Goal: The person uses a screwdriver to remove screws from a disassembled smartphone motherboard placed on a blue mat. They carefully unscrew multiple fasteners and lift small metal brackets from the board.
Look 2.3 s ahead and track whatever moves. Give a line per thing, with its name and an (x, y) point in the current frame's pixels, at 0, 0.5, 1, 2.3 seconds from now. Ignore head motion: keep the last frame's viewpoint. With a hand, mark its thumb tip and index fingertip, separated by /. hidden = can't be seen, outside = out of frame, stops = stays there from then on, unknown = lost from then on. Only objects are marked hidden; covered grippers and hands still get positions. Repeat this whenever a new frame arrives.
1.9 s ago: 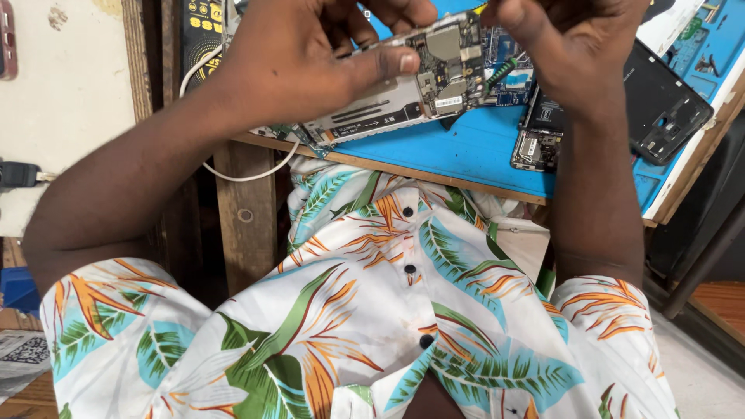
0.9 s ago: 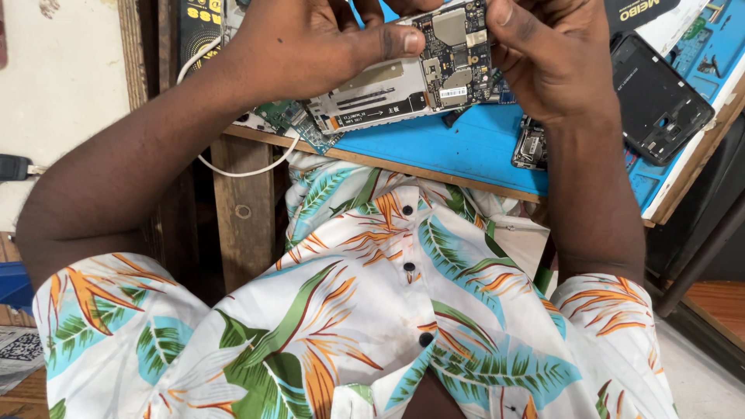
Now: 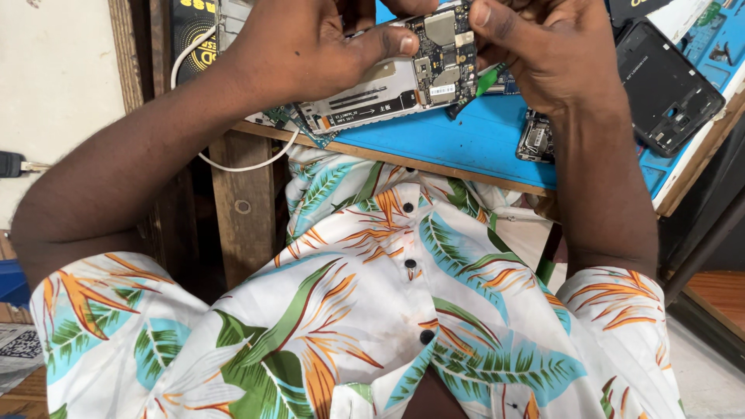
left hand: (416, 45)/(399, 20) (433, 26)/(411, 25) (429, 26)/(409, 31) (397, 84)/(444, 28)
right hand: (486, 13)/(492, 11) (464, 18)/(469, 29) (459, 11)/(466, 25) (468, 58)/(470, 34)

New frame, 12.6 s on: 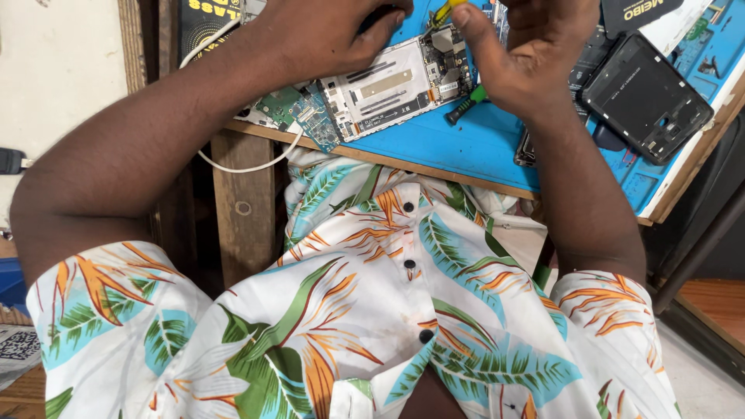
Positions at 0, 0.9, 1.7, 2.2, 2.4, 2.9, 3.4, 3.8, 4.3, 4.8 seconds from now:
yellow and black screwdriver: (456, 3) hidden (474, 37) (477, 28) outside (481, 0) (473, 1) outside outside outside
left hand: (395, 26)/(399, 13) (397, 48)/(397, 34) (396, 47)/(384, 38) (396, 49)/(387, 38) (395, 50)/(387, 39) (400, 47)/(396, 31) (408, 52)/(405, 35) (410, 55)/(406, 42) (415, 56)/(408, 44) (420, 44)/(412, 38)

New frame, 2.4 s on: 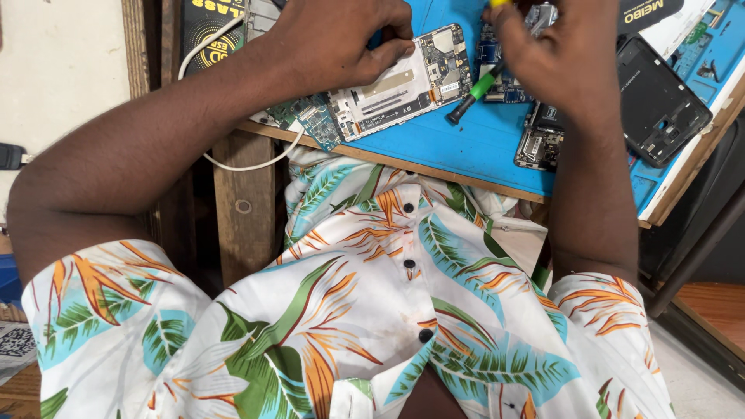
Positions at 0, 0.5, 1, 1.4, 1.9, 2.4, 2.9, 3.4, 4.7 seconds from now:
yellow and black screwdriver: (501, 2) (492, 3) (484, 3) (496, 2) outside outside outside (547, 0) outside
left hand: (404, 51)/(396, 40) (410, 48)/(405, 32) (417, 53)/(414, 36) (419, 56)/(416, 42) (425, 57)/(418, 45) (430, 45)/(422, 39) (432, 45)/(427, 38) (430, 48)/(425, 39) (438, 51)/(434, 36)
right hand: (512, 15)/(504, 8) outside outside/(576, 15) (541, 5)/outside (550, 2)/outside (541, 6)/outside (506, 14)/outside (507, 20)/outside (538, 13)/outside

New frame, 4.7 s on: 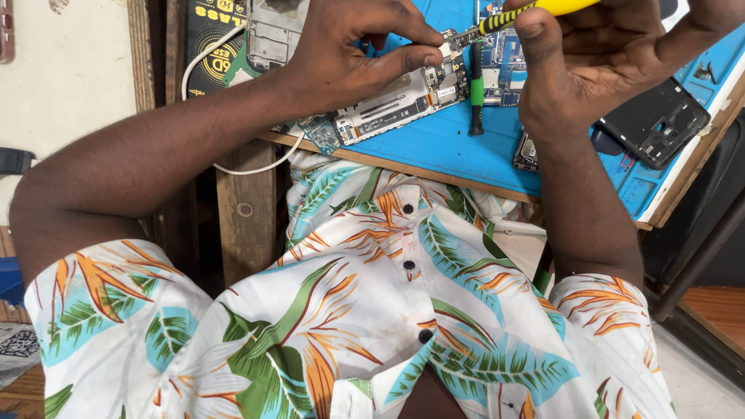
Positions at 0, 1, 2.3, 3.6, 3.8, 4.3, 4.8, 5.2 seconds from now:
yellow and black screwdriver: (556, 5) (527, 5) (484, 7) (464, 19) (484, 10) outside (485, 9) (489, 2)
left hand: (433, 61)/(429, 47) (435, 61)/(434, 48) (416, 79)/(416, 56) (421, 84)/(419, 53) (413, 92)/(424, 60) (404, 92)/(420, 52) stops
right hand: (529, 23)/outside (539, 17)/outside (515, 3)/outside (489, 17)/outside (505, 13)/outside (479, 12)/outside (477, 28)/outside (481, 25)/outside

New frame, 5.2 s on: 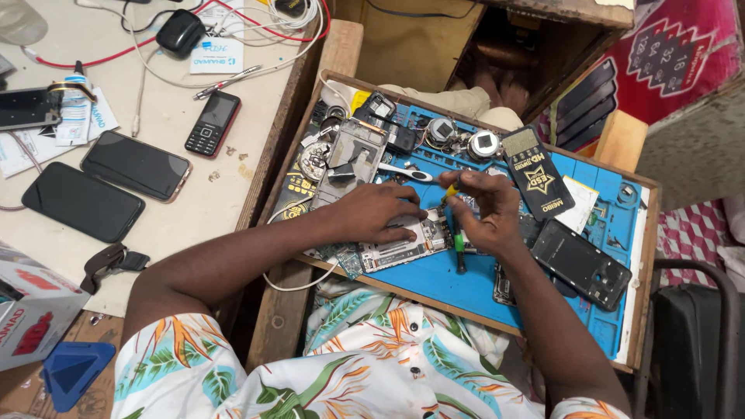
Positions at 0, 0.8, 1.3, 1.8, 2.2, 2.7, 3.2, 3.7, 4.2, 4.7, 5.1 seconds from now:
right hand: (450, 204)/(465, 181) (454, 196)/(470, 172) (462, 189)/(472, 172) (458, 193)/(466, 178) (452, 195)/(466, 175) (454, 192)/(465, 174) (453, 194)/(463, 175) (449, 195)/(459, 183) stops

